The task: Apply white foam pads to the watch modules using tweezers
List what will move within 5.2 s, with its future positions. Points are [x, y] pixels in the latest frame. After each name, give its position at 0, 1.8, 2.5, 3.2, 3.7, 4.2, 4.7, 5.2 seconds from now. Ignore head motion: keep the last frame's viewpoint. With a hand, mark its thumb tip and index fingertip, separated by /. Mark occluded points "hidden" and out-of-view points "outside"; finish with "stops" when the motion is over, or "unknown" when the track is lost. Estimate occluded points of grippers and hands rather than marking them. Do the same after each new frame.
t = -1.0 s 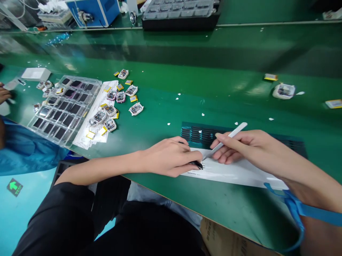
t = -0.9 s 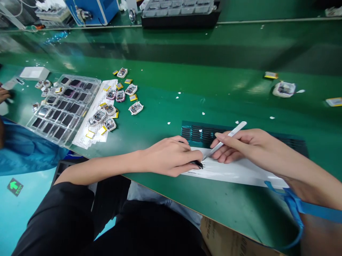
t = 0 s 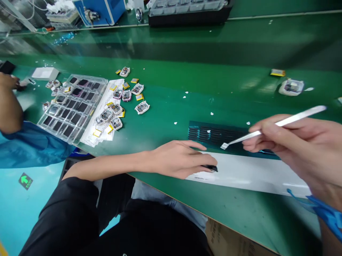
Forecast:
metal tweezers: [275, 126] [254, 134] [236, 130] [228, 139] [273, 148] [245, 176] [222, 171] [220, 171]
black watch module with battery: [210, 168] [186, 116] [197, 141] [196, 144] [179, 100] [191, 115] [187, 121] [189, 121]
left hand: [211, 169]/[210, 167] [190, 115]/[192, 115] [196, 140]/[195, 139] [190, 140]/[195, 142] [177, 99]/[184, 104] [195, 117]/[187, 120] [201, 121]/[182, 123] [205, 120]/[184, 123]
right hand: [260, 124]/[248, 138] [224, 136]/[216, 137] [219, 130]/[212, 135] [217, 130]/[208, 128] [241, 133]/[253, 115] [234, 165]/[224, 147] [215, 165]/[203, 148] [211, 159]/[200, 147]

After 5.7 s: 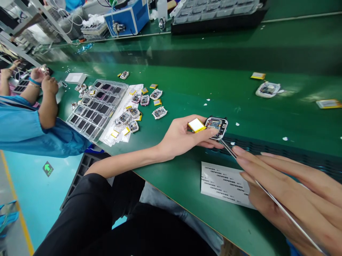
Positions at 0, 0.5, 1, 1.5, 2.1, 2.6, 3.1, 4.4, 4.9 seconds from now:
metal tweezers: [261, 194] [276, 199] [287, 204] [289, 215] [271, 196] [271, 176] [279, 186] [293, 166] [277, 174]
black watch module with battery: [216, 128] [202, 115] [184, 73] stops
white watch module with battery: [268, 90] [268, 90] [268, 90] [268, 90] [270, 86] [284, 138] [237, 153] [231, 162] [227, 157]
left hand: [238, 132]/[215, 127] [197, 118]/[197, 111] [199, 122]/[197, 108] [237, 103]/[228, 98] [239, 91]/[249, 86] [241, 120]/[236, 122] [244, 152]/[244, 153] [234, 155]/[241, 160] [228, 151]/[230, 148]

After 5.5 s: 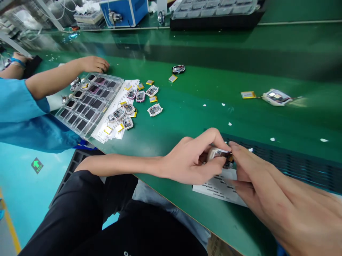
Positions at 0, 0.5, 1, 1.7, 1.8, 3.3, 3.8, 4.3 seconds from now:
metal tweezers: [243, 182] [270, 176] [316, 159] [275, 165] [273, 165] [266, 166] [282, 161] [302, 154]
white watch module with battery: [220, 157] [217, 167] [238, 204] [222, 185] [222, 186] [216, 177] [221, 152] [232, 168]
left hand: [229, 163]/[224, 154] [232, 173]/[222, 163] [237, 206]/[229, 197] [220, 186]/[207, 179] [221, 186]/[206, 179] [224, 183]/[211, 174] [234, 163]/[233, 152] [243, 185]/[245, 165]
right hand: [235, 171]/[244, 148] [233, 162]/[225, 166] [282, 142]/[271, 176] unknown

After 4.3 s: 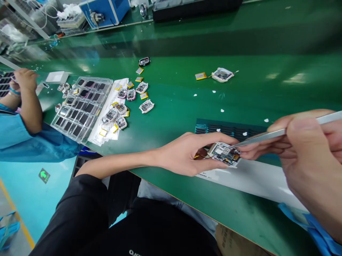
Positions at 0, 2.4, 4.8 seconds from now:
metal tweezers: [289, 131] hidden [286, 175]
white watch module with battery: [224, 154] [205, 123] [204, 120]
left hand: [235, 169]/[238, 150] [202, 119]/[207, 120] [208, 122]/[205, 120]

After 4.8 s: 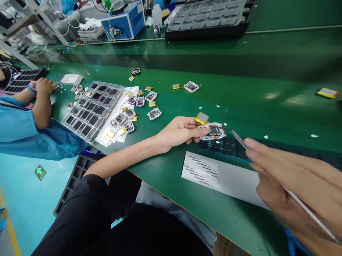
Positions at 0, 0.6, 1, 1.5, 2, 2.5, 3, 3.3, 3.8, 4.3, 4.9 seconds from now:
metal tweezers: [283, 186] [246, 186] [246, 186] [247, 183] [258, 180] [270, 181] [267, 175] [272, 178] [272, 171] [299, 148] [254, 173]
white watch module with battery: [212, 132] [201, 126] [202, 128] [204, 127] [205, 126] [202, 122] [195, 114] [197, 86] stops
white watch module with battery: [191, 87] [191, 87] [191, 87] [191, 87] [191, 87] [191, 87] [191, 87] [191, 87] [171, 83] hidden [218, 151]
left hand: [213, 133]/[210, 132] [208, 129]/[197, 131] [217, 130]/[199, 132] [225, 129]/[201, 133] [228, 129]/[207, 131] [209, 128]/[197, 119] [195, 122]/[187, 124] [179, 109]/[183, 101] [163, 92]/[168, 84] [230, 128]/[224, 130] [227, 143]/[228, 150]
right hand: [252, 171]/[249, 153] [239, 179]/[222, 160] [237, 188]/[221, 163] [240, 183]/[224, 161] [243, 175]/[227, 162] [247, 178]/[239, 157] [245, 159]/[249, 147] [250, 160]/[252, 151] [249, 150]/[269, 147] [294, 150]/[258, 146] [227, 153]/[226, 149]

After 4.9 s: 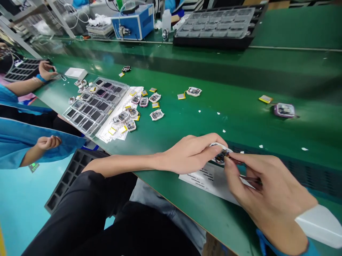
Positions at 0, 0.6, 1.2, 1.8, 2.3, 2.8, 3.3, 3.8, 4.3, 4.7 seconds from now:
metal tweezers: [248, 178] [248, 174] [246, 179] [242, 170] [230, 175] [240, 178] [257, 166] [279, 165] [247, 169] [245, 163]
white watch module with battery: [220, 153] [221, 150] [223, 158] [219, 154] [216, 149] [214, 149] [223, 158] [221, 183] [217, 176] [217, 176]
left hand: [226, 148]/[225, 155] [219, 142]/[225, 152] [224, 152]/[224, 161] [218, 152]/[220, 152] [214, 155]/[219, 151] [218, 158]/[214, 153] [226, 166]/[222, 157] [220, 190]/[210, 182] [220, 186]/[204, 177] [218, 185]/[207, 178]
right hand: [225, 157]/[225, 153] [225, 158]/[224, 155] [246, 161]/[231, 152] [237, 158]/[236, 140] [241, 169]/[233, 147] [231, 166]/[226, 143] [225, 155]/[219, 161] [263, 147]/[241, 170] [229, 168]/[224, 189] [235, 158]/[227, 179]

